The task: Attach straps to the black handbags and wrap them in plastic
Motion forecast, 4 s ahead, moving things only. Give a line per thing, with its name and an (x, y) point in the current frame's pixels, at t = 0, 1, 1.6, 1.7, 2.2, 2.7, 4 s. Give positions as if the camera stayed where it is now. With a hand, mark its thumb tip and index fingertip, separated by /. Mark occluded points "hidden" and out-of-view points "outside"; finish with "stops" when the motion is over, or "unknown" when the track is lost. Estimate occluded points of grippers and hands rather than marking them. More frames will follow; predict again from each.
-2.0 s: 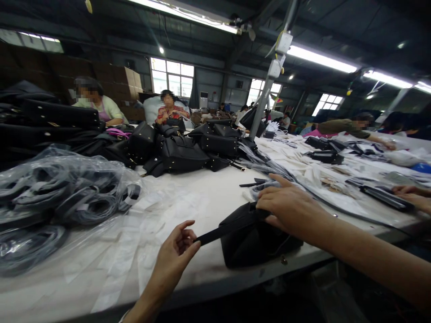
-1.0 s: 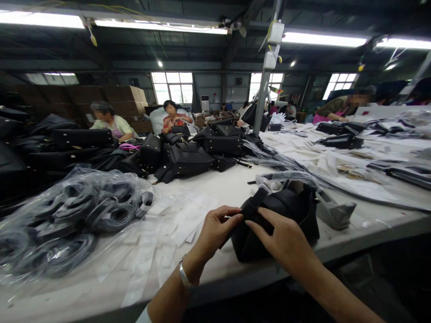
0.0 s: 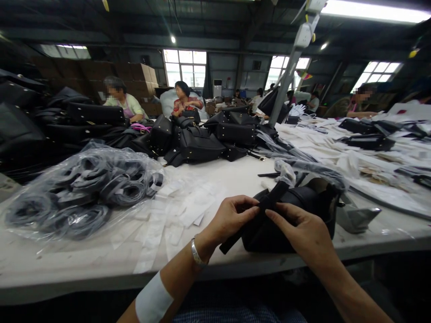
black handbag with plastic-wrapped strap: (290, 217) (286, 216) (288, 217) (290, 217) (292, 221) (291, 225) (300, 213)
left hand: (263, 210)/(262, 207) (263, 211)/(258, 202) (265, 214)/(259, 208) (264, 214)/(259, 209) (304, 173)/(295, 189) (268, 187)/(271, 202) (319, 169)/(307, 180)
right hand: (268, 210)/(267, 205) (267, 211)/(268, 206) (269, 215)/(270, 206) (270, 214)/(270, 206) (284, 201)/(271, 200) (344, 149)/(337, 153) (326, 135)/(318, 135)

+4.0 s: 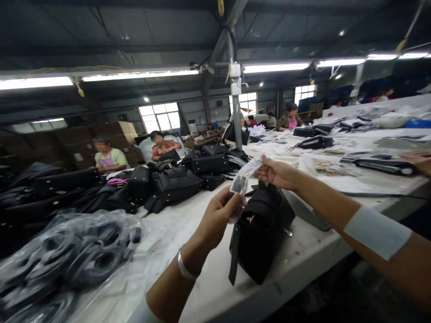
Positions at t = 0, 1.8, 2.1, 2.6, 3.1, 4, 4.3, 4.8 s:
black handbag with plastic-wrapped strap: (263, 229) (266, 218) (266, 218) (266, 218) (266, 218) (262, 220) (258, 226) (258, 227)
small translucent plastic sleeve: hidden (211, 219) (218, 258) (226, 273) (228, 271) (201, 296) (186, 308) (187, 297)
left hand: (243, 193)/(244, 202) (211, 216)/(201, 199) (224, 264)/(212, 238) unknown
right hand: (260, 158)/(254, 159) (228, 264)/(228, 240) (223, 274)/(222, 276) (229, 283)/(230, 288) (230, 281)/(231, 289) (211, 259)/(218, 273) (214, 259)/(219, 277) (214, 264)/(220, 280)

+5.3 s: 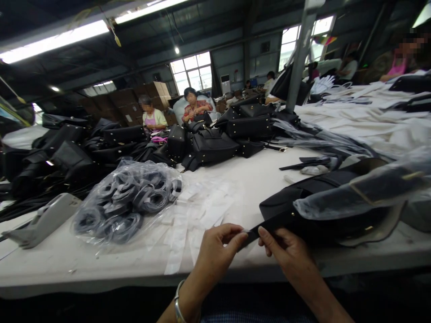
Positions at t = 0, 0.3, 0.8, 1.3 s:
black handbag with plastic-wrapped strap: (330, 205) (336, 206) (342, 208) (337, 205)
small translucent plastic sleeve: (241, 239) (276, 222) (277, 214) (282, 216)
left hand: (247, 234)/(248, 236) (277, 215)/(279, 219) (275, 205)/(279, 208) (268, 225)/(274, 222)
right hand: (260, 229)/(261, 246) (279, 234)/(270, 237) (280, 222)/(275, 233) (287, 217)/(285, 230)

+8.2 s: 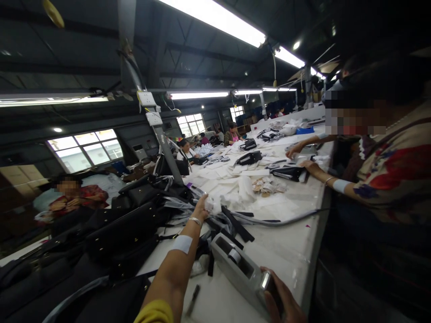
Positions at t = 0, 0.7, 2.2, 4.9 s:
grey tape dispenser: (241, 274) (241, 284) (248, 303) (232, 298)
plastic pack of clear tape rolls: (209, 205) (183, 306) (171, 305) (171, 305)
empty white tape ring: (235, 257) (235, 257) (242, 273) hidden
left hand: (211, 193)/(212, 193) (192, 305)/(195, 283) (242, 265)/(244, 259) unknown

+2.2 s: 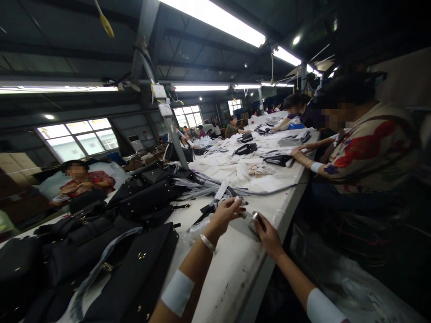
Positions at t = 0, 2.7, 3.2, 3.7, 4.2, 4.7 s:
grey tape dispenser: (245, 223) (236, 223) stops
empty white tape ring: (242, 207) hidden hidden (197, 292) outside hidden

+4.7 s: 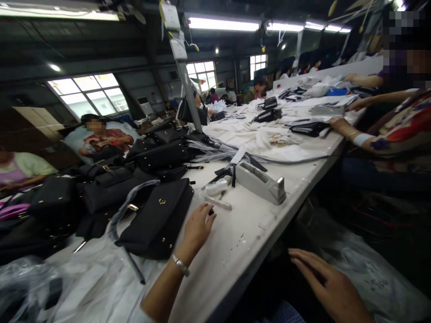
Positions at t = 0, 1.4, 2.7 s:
plastic pack of clear tape rolls: (215, 188) (211, 186) (202, 223)
small black tape spool: (211, 212) hidden (242, 197)
left hand: (213, 216)/(215, 209) (202, 189)/(200, 188) (208, 228)/(204, 218)
right hand: (297, 264)/(290, 257) (214, 189)/(213, 181) (207, 227)/(202, 214)

